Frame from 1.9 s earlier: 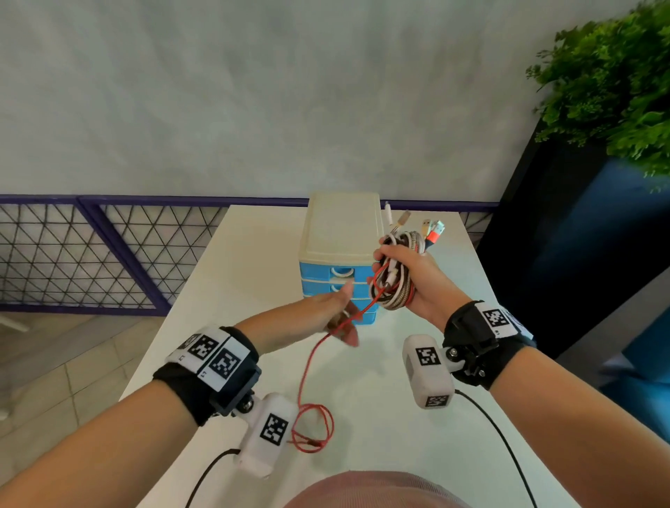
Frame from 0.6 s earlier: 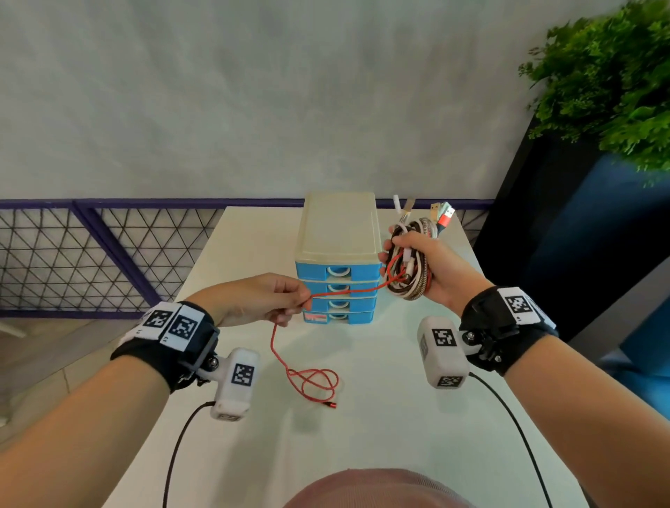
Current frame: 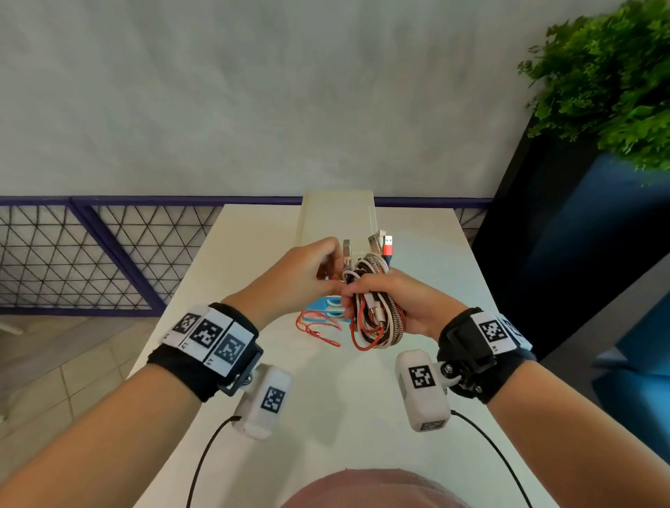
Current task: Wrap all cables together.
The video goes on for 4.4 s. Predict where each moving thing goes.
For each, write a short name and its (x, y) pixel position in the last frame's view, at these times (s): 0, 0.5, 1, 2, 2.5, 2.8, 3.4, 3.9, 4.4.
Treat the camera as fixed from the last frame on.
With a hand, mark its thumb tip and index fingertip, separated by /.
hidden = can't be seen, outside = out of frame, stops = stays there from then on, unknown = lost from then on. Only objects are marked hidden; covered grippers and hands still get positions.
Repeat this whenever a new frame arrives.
bundle of red, white and braided cables: (374, 304) (386, 310) (366, 297) (323, 328) (354, 306) (338, 304) (351, 282) (334, 314) (334, 313)
left hand: (347, 285)/(338, 274) (347, 302)/(351, 315) (361, 293)/(347, 317) (311, 317)/(301, 311) (274, 289)/(272, 305) (317, 306)/(318, 322) (304, 331)/(287, 357) (304, 310)/(303, 318) (298, 292)/(285, 304)
right hand: (345, 290)/(340, 295) (364, 290)/(366, 290) (343, 284)/(344, 280) (304, 309)/(297, 307) (335, 291)/(336, 286) (314, 274)/(318, 281) (343, 264)/(345, 263) (310, 303)/(311, 291) (312, 303)/(313, 299)

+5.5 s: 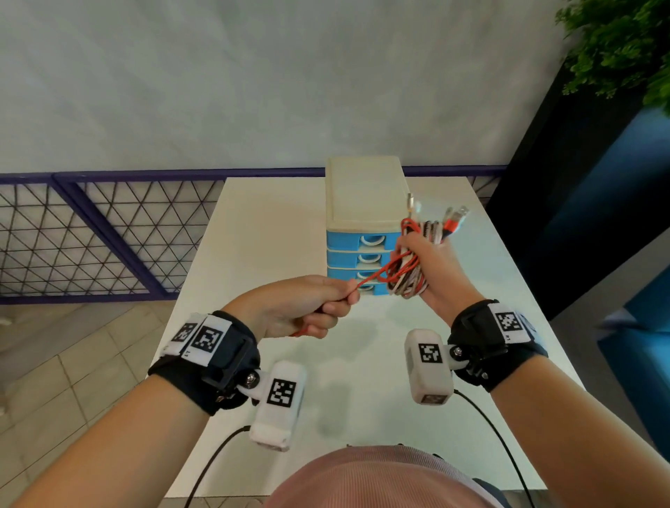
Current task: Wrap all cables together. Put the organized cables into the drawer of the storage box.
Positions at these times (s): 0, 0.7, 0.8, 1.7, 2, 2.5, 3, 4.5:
bundle of red, white and braided cables: (412, 260) (382, 281) (382, 283) (383, 283) (379, 281) (377, 323) (385, 334) (334, 290)
left hand: (357, 280)/(354, 298) (361, 270)/(360, 274) (360, 265)/(360, 269) (371, 281)/(373, 289) (359, 283)/(367, 286) (351, 297)/(379, 266) (362, 315)/(367, 298) (333, 311)/(333, 309)
right hand: (396, 243)/(401, 241) (355, 272)/(357, 253) (356, 270)/(354, 256) (352, 255)/(350, 249) (355, 274)/(357, 269) (341, 315)/(340, 317) (348, 322)/(345, 335) (354, 317)/(342, 247)

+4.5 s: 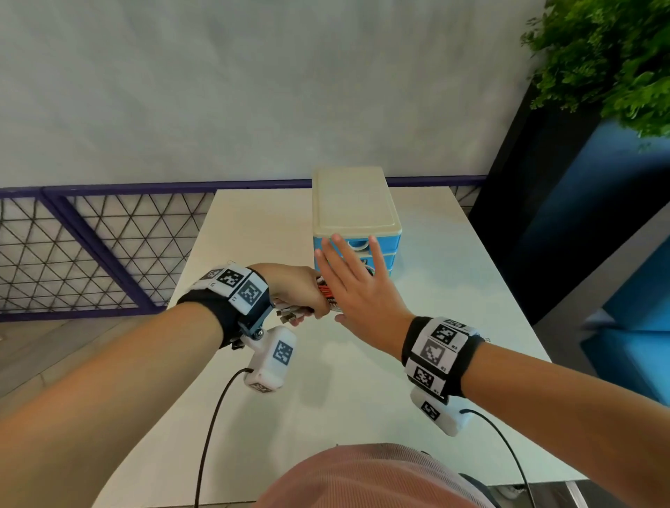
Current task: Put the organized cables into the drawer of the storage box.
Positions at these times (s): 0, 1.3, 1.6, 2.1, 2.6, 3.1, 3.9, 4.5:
bundle of red, white and braided cables: (320, 292) (354, 261) (361, 267) (371, 260) (372, 260) (353, 257) (357, 259) (358, 249)
blue plastic drawer: (358, 245) (358, 245) (358, 245) (351, 249) (360, 275) (348, 277) (363, 281) (346, 276)
left hand: (319, 312)/(319, 310) (304, 254)/(335, 224) (310, 248)/(334, 228) (304, 252)/(326, 258) (315, 267)/(337, 288) (316, 271)/(338, 289) (310, 274)/(336, 291) (315, 270)/(332, 288)
right hand: (340, 319)/(327, 250) (366, 274)/(363, 252) (375, 287)/(372, 268) (387, 283)/(383, 265) (395, 270)/(403, 264) (362, 269)/(371, 266) (355, 251)/(371, 250) (355, 283)/(338, 257)

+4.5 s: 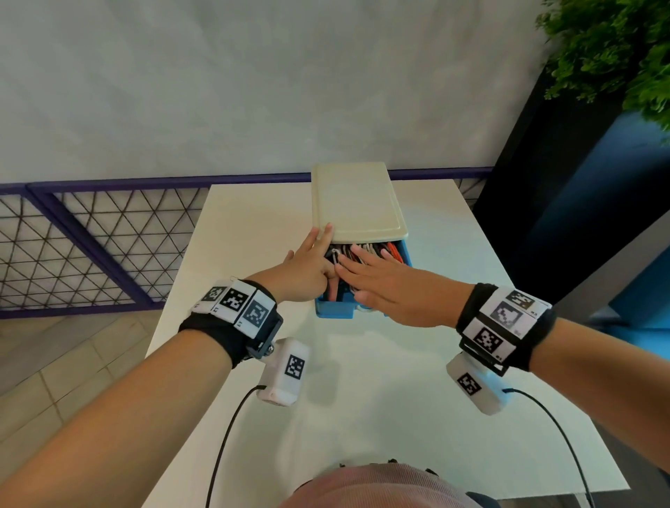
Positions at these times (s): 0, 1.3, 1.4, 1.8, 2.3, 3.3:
bundle of red, white and braided cables: (362, 258) (355, 259) (346, 265) (362, 262) (355, 255) hidden
blue plastic drawer: (351, 293) (362, 291) (364, 289) (367, 278) (364, 271) (357, 254)
left hand: (316, 279)/(335, 300) (360, 303)/(346, 239) (359, 300)/(344, 244) (357, 289)/(341, 240) (356, 277)/(342, 239) (326, 252)/(339, 236)
right hand: (359, 295)/(341, 266) (362, 283)/(343, 260) (363, 277)/(342, 258) (359, 250)/(363, 216) (347, 252)/(362, 219) (364, 256)/(368, 222)

